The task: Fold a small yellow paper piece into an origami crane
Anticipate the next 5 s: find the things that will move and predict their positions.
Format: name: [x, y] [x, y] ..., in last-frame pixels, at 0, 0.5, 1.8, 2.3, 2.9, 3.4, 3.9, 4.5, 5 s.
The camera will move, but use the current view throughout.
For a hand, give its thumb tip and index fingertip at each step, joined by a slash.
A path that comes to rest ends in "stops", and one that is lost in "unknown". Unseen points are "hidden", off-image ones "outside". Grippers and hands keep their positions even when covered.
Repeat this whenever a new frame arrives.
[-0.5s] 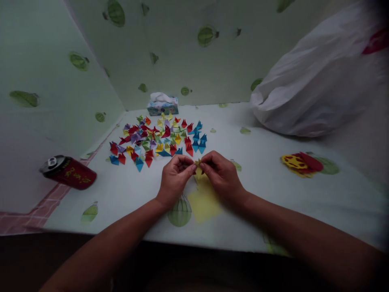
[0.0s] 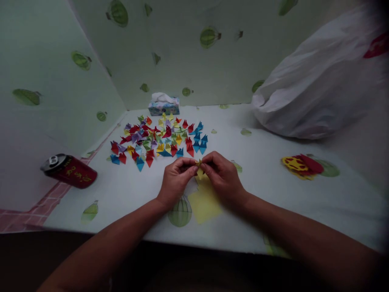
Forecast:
right hand: [202, 164]/[204, 168] [200, 166]/[202, 169] [200, 167]/[200, 173] [201, 167]/[200, 173] [200, 169]/[201, 175] [200, 170]/[203, 176] [201, 169]/[204, 176] [200, 170]/[204, 176] [200, 168]/[203, 173]

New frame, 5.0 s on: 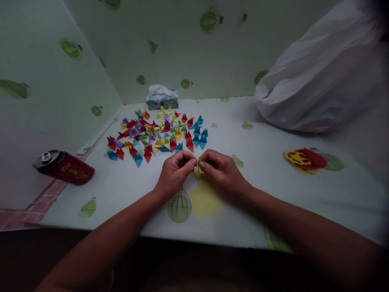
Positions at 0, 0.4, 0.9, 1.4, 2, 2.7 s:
small yellow origami crane: [198, 168] [199, 169] [199, 169] [199, 168] [201, 169] [182, 154]
left hand: [198, 160]/[195, 163] [197, 161]/[196, 163] [198, 161]/[196, 163] [198, 161]/[196, 163] [201, 162]/[198, 162] [179, 152]/[179, 153]
right hand: [200, 163]/[203, 169] [201, 162]/[204, 168] [201, 161]/[203, 167] [200, 161]/[202, 166] [202, 160]/[204, 166] [203, 157]/[201, 152]

